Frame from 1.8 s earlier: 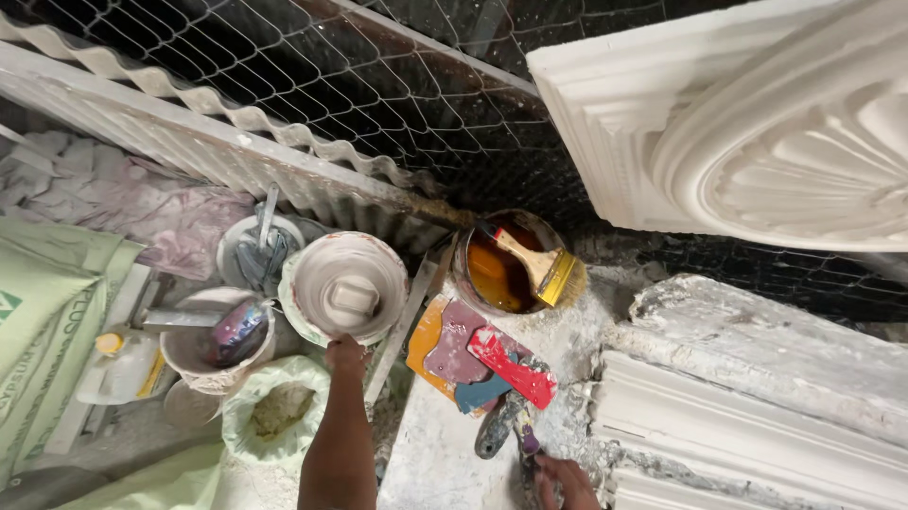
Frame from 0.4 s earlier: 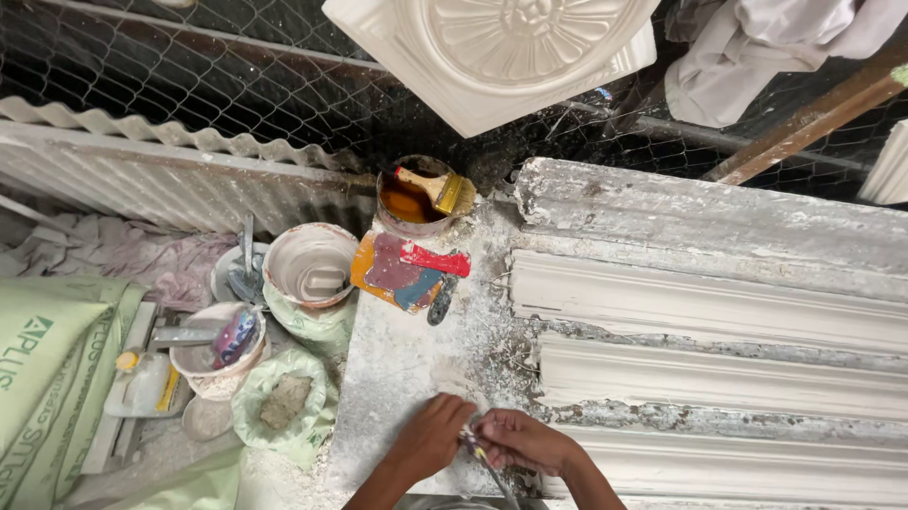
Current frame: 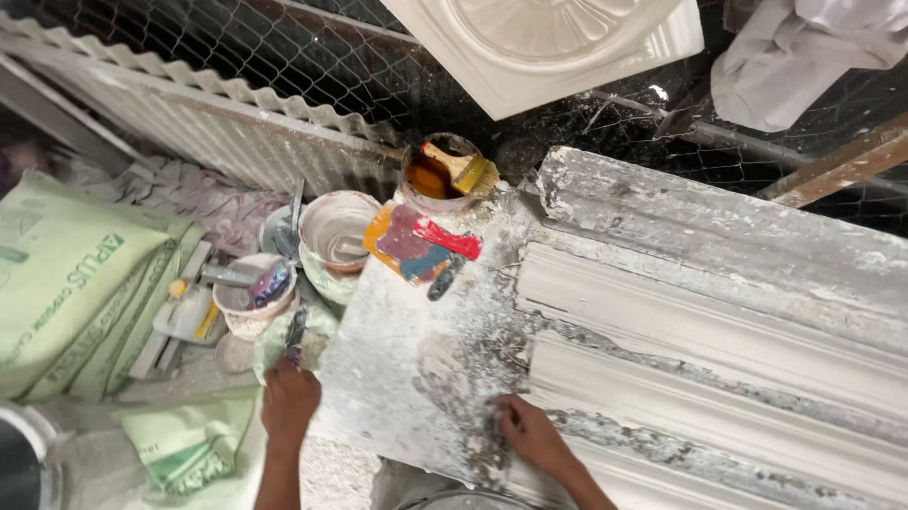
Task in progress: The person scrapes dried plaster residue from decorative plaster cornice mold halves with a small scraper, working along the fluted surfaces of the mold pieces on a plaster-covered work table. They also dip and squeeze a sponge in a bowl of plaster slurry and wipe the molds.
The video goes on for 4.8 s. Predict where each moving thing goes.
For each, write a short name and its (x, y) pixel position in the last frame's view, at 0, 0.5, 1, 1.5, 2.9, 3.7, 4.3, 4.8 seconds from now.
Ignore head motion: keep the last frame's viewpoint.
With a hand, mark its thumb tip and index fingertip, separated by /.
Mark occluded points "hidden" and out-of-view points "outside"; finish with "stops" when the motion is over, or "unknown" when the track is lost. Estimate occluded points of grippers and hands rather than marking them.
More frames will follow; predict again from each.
small metal scraper with purple handle: (295, 344) (353, 372) (401, 478) (432, 461) (478, 485) (488, 480) (480, 474) (495, 461)
left hand: (305, 363)/(289, 354) (367, 381)/(360, 381) (403, 497)/(408, 490) (431, 475)/(439, 488) outside/(461, 506) outside (468, 503)/(468, 488) (491, 490)/(488, 483)
right hand: (497, 415)/(494, 405) (511, 452)/(504, 430) (507, 457)/(500, 435) (494, 458)/(488, 435) (521, 432)/(524, 406) (519, 445)/(515, 434) stops

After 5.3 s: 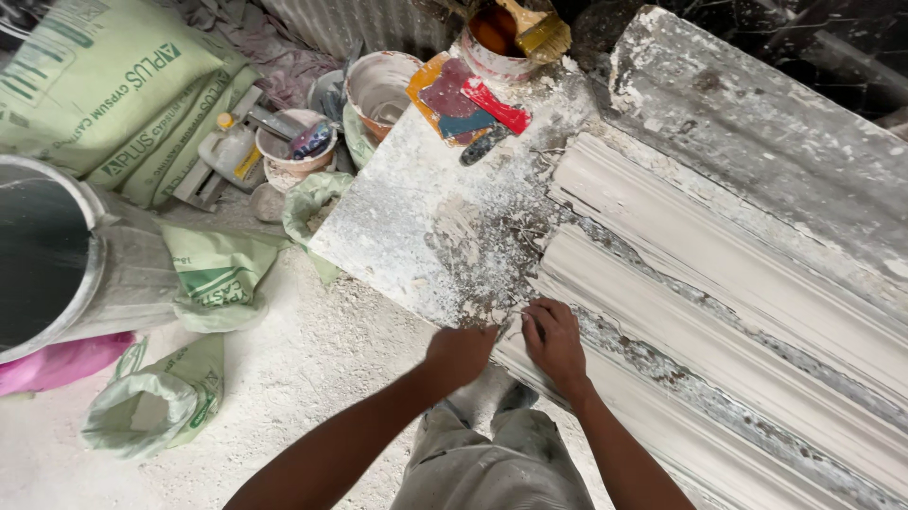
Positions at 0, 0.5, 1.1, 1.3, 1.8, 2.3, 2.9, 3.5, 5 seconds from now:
small metal scraper with purple handle: (498, 330) (510, 325) (489, 326) (501, 323) (524, 304) (461, 340) (466, 334) (421, 305) (488, 297)
left hand: (479, 351)/(482, 339) (500, 342)/(499, 338) (479, 344)/(475, 335) (484, 346)/(485, 336) (513, 327)/(498, 323) (445, 374)/(453, 346) (454, 357)/(463, 342) (410, 327)/(413, 317) (466, 329)/(478, 303)
right hand: (526, 318)/(527, 311) (526, 319)/(527, 311) (527, 328)/(530, 321) (533, 334)/(532, 328) (529, 333)/(531, 330) (531, 326)/(531, 325) (533, 325)/(534, 326) (533, 320)/(533, 319) (520, 302)/(523, 268)

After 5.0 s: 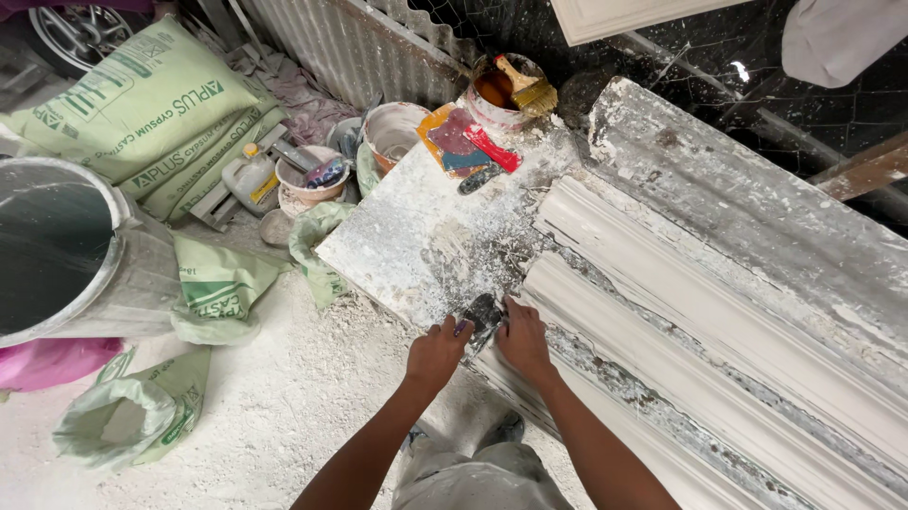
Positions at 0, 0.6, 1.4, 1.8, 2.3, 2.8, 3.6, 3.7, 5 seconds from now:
small metal scraper with purple handle: (475, 319) (437, 319) (492, 331) (436, 320) (417, 356) (403, 345) (501, 309) (506, 310) (512, 309)
left hand: (453, 348)/(465, 323) (435, 341)/(429, 323) (487, 343)/(476, 344) (432, 344)/(427, 334) (411, 371)/(416, 382) (406, 372)/(396, 361) (486, 330)/(484, 321) (485, 334)/(486, 324) (498, 334)/(493, 329)
right hand: (505, 327)/(510, 297) (509, 332)/(511, 308) (507, 346)/(509, 333) (509, 345)/(512, 332) (510, 342)/(512, 328) (552, 304)/(552, 297) (513, 275)/(522, 283) (512, 280)/(523, 289) (551, 290)/(566, 302)

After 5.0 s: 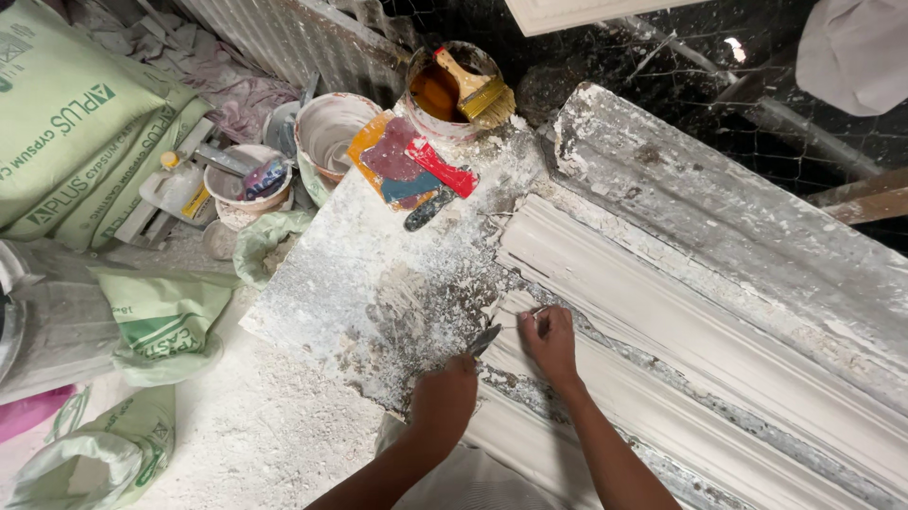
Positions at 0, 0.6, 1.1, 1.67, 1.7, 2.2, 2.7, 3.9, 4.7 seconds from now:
small metal scraper with purple handle: (478, 344) (473, 340) (496, 328) (493, 307) (487, 316) (496, 327) (489, 298) (472, 315) (255, 268)
left hand: (464, 376)/(458, 370) (451, 370)/(448, 352) (486, 352)/(478, 357) (482, 316)/(475, 318) (478, 322)/(469, 324) (478, 344)/(474, 345) (483, 302)/(471, 298) (450, 339)/(462, 315) (257, 276)/(259, 258)
right hand: (521, 314)/(538, 326) (512, 323)/(520, 328) (515, 331)/(525, 341) (517, 325)/(524, 330) (517, 324)/(525, 331) (516, 326)/(523, 331) (517, 329)/(523, 333) (518, 324)/(523, 326) (475, 296)/(480, 294)

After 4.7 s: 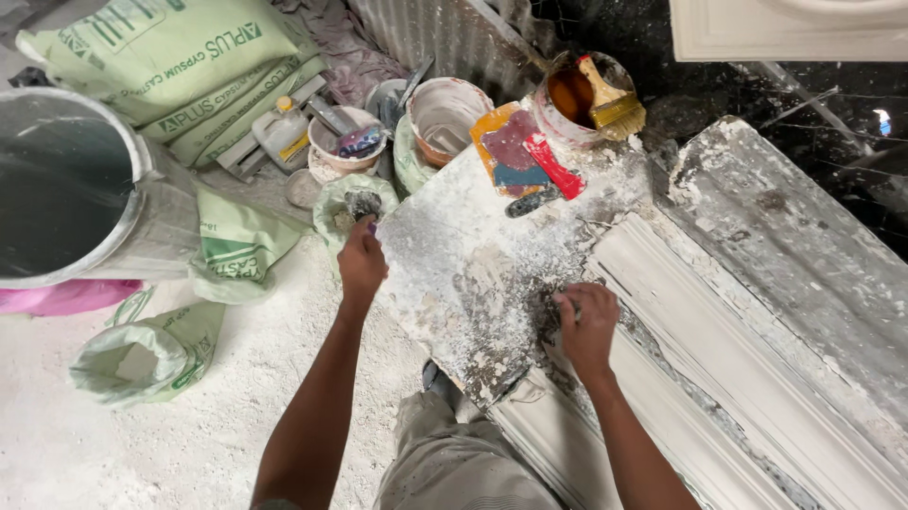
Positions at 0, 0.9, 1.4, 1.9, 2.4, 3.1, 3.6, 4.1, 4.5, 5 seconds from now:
small metal scraper with purple handle: (365, 217) (483, 383) (425, 291) (480, 403) (452, 374) (386, 257) (383, 232) (379, 255) (377, 211) (540, 327)
left hand: (365, 224)/(370, 209) (470, 399)/(466, 367) (414, 307)/(417, 266) (463, 409)/(471, 377) (434, 380)/(443, 349) (376, 274)/(378, 239) (379, 240)/(384, 221) (368, 267)/(360, 252) (393, 216)/(382, 224) (542, 338)/(534, 338)
right hand: (559, 297)/(564, 296) (497, 385)/(482, 386) (434, 284)/(423, 301) (490, 405)/(485, 398) (455, 374)/(446, 382) (387, 252)/(382, 265) (387, 285)/(389, 255) (475, 329)/(470, 329) (500, 341)/(492, 338) (548, 412)/(567, 389)

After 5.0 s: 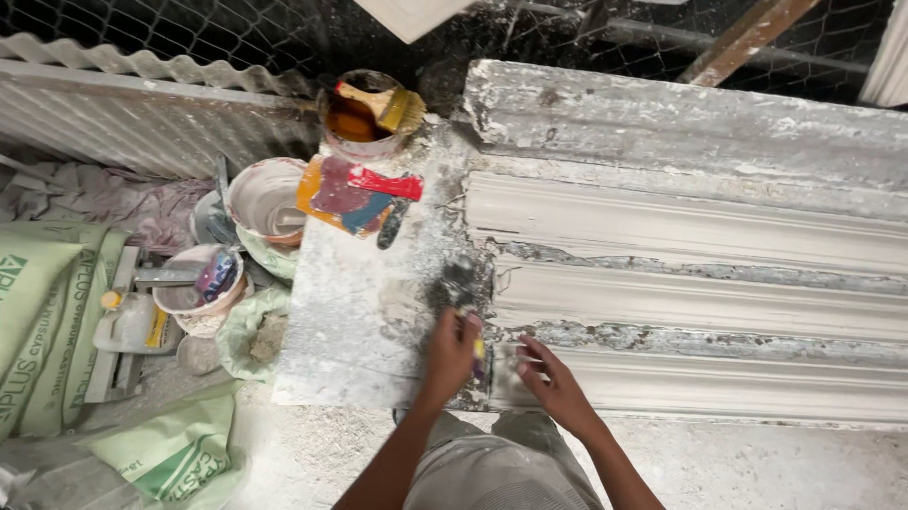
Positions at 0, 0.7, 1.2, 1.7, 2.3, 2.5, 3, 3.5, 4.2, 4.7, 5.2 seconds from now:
small metal scraper with purple handle: (467, 312) (572, 288) (536, 273) (502, 277) (521, 277) (525, 283) (587, 291) (607, 291) (815, 299) (845, 300) outside
left hand: (475, 319)/(470, 323) (550, 300)/(547, 274) (503, 298)/(501, 290) (472, 294)/(470, 285) (527, 293)/(518, 291) (505, 292)/(502, 284) (570, 293)/(570, 289) (593, 288)/(593, 286) (801, 297)/(800, 295) (827, 298)/(829, 293) outside
right hand: (523, 368)/(523, 338) (589, 300)/(574, 282) (550, 279)/(534, 269) (511, 285)/(499, 276) (570, 349)/(567, 312) (654, 347)/(666, 323) (682, 366)/(699, 346) (725, 381)/(738, 363) (741, 396)/(753, 369) (876, 396)/(891, 377) outside

